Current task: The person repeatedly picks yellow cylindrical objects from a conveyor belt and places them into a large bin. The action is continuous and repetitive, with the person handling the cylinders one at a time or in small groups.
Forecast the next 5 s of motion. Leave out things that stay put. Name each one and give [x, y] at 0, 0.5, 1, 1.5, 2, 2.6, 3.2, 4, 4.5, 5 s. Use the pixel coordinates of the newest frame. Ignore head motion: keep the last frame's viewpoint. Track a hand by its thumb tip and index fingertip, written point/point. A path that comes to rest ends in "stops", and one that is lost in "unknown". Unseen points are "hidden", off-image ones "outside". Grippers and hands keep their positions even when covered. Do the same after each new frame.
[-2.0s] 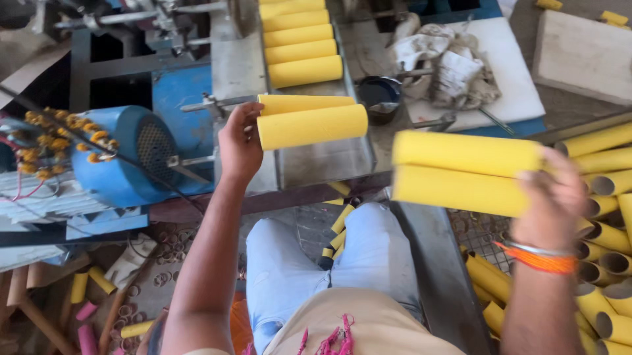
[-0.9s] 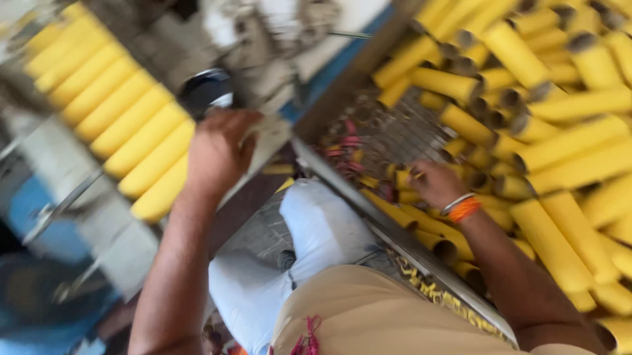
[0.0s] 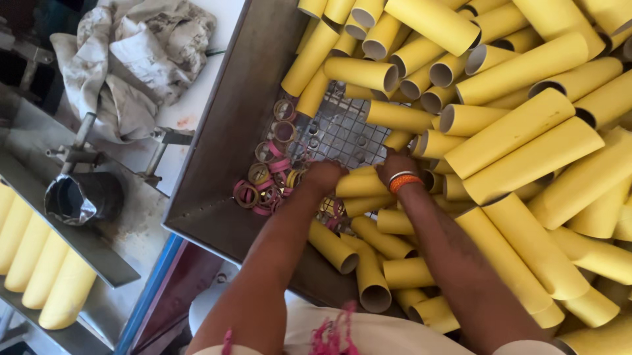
pair of yellow cardboard tubes: [363, 184] [374, 172] [376, 172] [378, 168] [145, 268] [73, 285] outside stops
pair of yellow cardboard tubes: [361, 72] [362, 59] [406, 27] [390, 110] [286, 163] [147, 301] [142, 282] [84, 302] [35, 317] [35, 317]
left hand: [341, 183]/[344, 176] [350, 183]/[349, 171] [354, 169]/[350, 167] [353, 151]/[353, 146] [136, 290]/[112, 280] [58, 313]/[25, 304] outside [124, 324]/[53, 321] [283, 235]/[268, 205] [276, 215]/[264, 210]
right hand: [375, 166]/[388, 149] [370, 73]/[388, 37] [434, 31]/[461, 13] [430, 107]/[448, 78] [328, 172]/[322, 134] [128, 297]/[104, 280] [128, 274]/[105, 255] [222, 224]/[218, 210] [358, 86]/[348, 60] [370, 51]/[373, 46]

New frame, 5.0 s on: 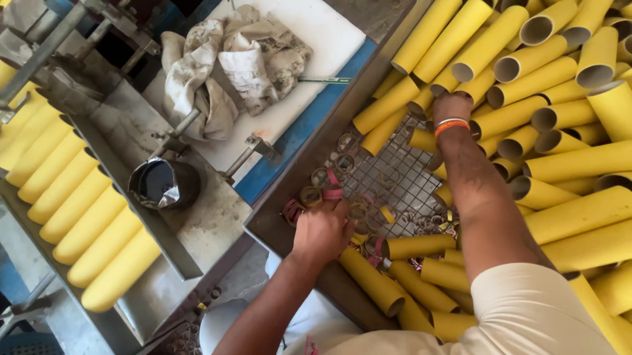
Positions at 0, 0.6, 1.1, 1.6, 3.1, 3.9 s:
yellow cardboard tube: hidden [357, 220] [173, 278] [146, 264] [107, 245] [107, 245]
pair of yellow cardboard tubes: [449, 87] [383, 243] [261, 290] [250, 289] [159, 278] [109, 278]
left hand: [353, 223]/[343, 216] [356, 258]/[344, 207] [182, 312]/[132, 287] [162, 287]/[122, 277] [170, 305]/[144, 290] [369, 283]/[359, 258]
right hand: [441, 106]/[443, 103] [413, 222]/[390, 209] [312, 276]/[285, 242] [287, 262]/[266, 242] [193, 238]/[176, 237] [427, 198]/[438, 181]

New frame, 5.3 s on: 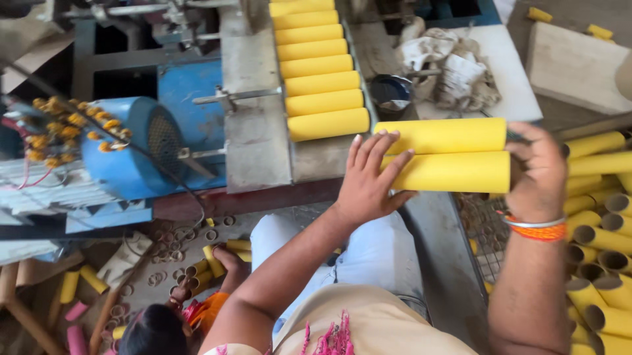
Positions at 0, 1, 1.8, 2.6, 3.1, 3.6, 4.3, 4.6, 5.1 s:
pair of yellow cardboard tubes: [444, 155] [313, 127] [317, 99] stops
yellow cardboard tube: hidden hidden hidden [437, 175] [341, 148] [307, 105] stops
yellow cardboard tube: hidden hidden hidden [441, 215] [410, 181] [360, 159] [307, 122] stops
left hand: [413, 195]/[410, 153] [375, 171]/[379, 133] [468, 259]/[485, 231] [417, 204]/[420, 162] [335, 168]/[333, 134] [331, 157]/[326, 131] [416, 208]/[420, 178] [466, 236]/[473, 213] [463, 225]/[456, 205]
right hand: [501, 156]/[514, 130] [445, 210]/[444, 198] [538, 269]/[539, 269] [483, 199]/[480, 187] [458, 163]/[456, 156] [395, 141]/[391, 132] [453, 258]/[458, 245] [496, 251]/[515, 234] [437, 215]/[434, 206]

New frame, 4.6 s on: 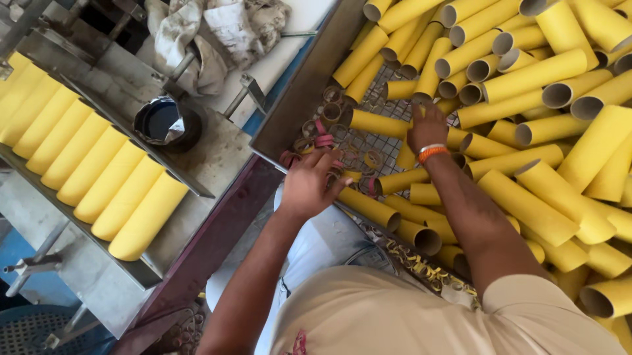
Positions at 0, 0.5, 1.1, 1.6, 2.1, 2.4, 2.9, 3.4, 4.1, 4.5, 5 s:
yellow cardboard tube: hidden [388, 128] [330, 123] [165, 218] [106, 205] stops
yellow cardboard tube: hidden [383, 140] [360, 150] [221, 220] [195, 220] [179, 224] [110, 209] stops
yellow cardboard tube: hidden hidden hidden hidden hidden hidden hidden hidden [365, 90] [331, 158] [160, 206]
yellow cardboard tube: hidden hidden hidden hidden hidden hidden hidden hidden [378, 111] [366, 193] [235, 213]
left hand: [345, 178]/[334, 152] [343, 162]/[325, 149] [329, 164]/[294, 122] [190, 225]/[149, 197] [201, 233]/[164, 211] [188, 230]/[161, 206] [247, 201]/[223, 180] [336, 159]/[324, 142] [331, 156]/[320, 144] [310, 196]/[293, 143] [177, 226]/[140, 201]
right hand: [412, 131]/[414, 105] [349, 138]/[342, 133] [383, 106]/[376, 91] [233, 169]/[217, 149] [198, 185]/[185, 170] [217, 172]/[207, 152] [371, 128]/[371, 117] [350, 161]/[347, 140] [368, 104]/[366, 103] [396, 159]/[379, 136] [242, 178]/[236, 170]

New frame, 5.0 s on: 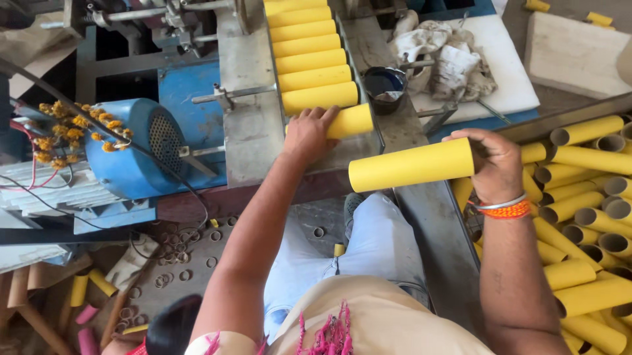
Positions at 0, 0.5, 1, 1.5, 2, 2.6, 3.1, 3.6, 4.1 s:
yellow cardboard tube: [338, 123] [311, 91] stops
yellow cardboard tube: [412, 165] [370, 151] [330, 134] [309, 97] stops
yellow cardboard tube: hidden hidden hidden [518, 148] [518, 148] [519, 163] [351, 134] [305, 129] [304, 83]
yellow cardboard tube: hidden hidden hidden [490, 192] [476, 196] [513, 200] [381, 165] [360, 156] [318, 133]
left hand: [337, 145]/[338, 108] [371, 172]/[369, 130] [329, 150]/[334, 119] [475, 188]/[479, 162] [467, 181]/[459, 165] [490, 181]/[491, 144] [344, 156]/[347, 119] [331, 150]/[325, 123] [316, 145]/[320, 118]
right hand: [458, 144]/[456, 137] [403, 137]/[400, 128] [441, 163]/[439, 154] [452, 182]/[465, 166] [435, 184]/[440, 176] [545, 177]/[552, 163] [419, 136]/[426, 106] [394, 130]/[401, 109] [438, 143]/[444, 128]

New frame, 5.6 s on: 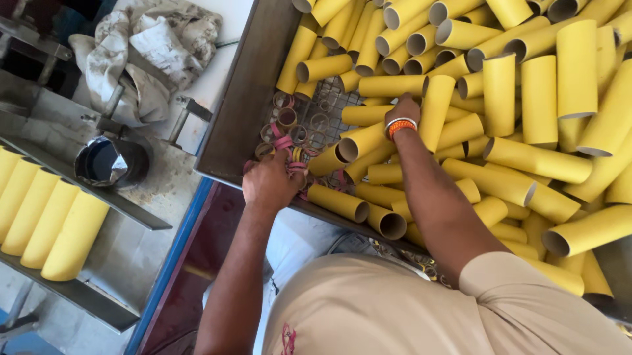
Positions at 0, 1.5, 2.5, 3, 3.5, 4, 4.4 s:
yellow cardboard tube: [363, 141] [90, 233] [15, 221] stops
yellow cardboard tube: [370, 161] [168, 219] [114, 223] [46, 234] stops
pair of yellow cardboard tubes: hidden hidden hidden [259, 69] [278, 45] [278, 39] [245, 56]
left hand: [304, 171]/[285, 160] [114, 231]/[70, 216] [111, 238]/[78, 220] [265, 164]/[250, 140] [283, 158]/[268, 151] [280, 154]/[265, 147] [278, 161]/[262, 153]
right hand: [396, 109]/[400, 99] [100, 150]/[113, 123] [233, 119]/[233, 109] [311, 152]/[310, 129] [286, 92]/[275, 79] [284, 88]/[275, 73] [296, 44]/[291, 42]

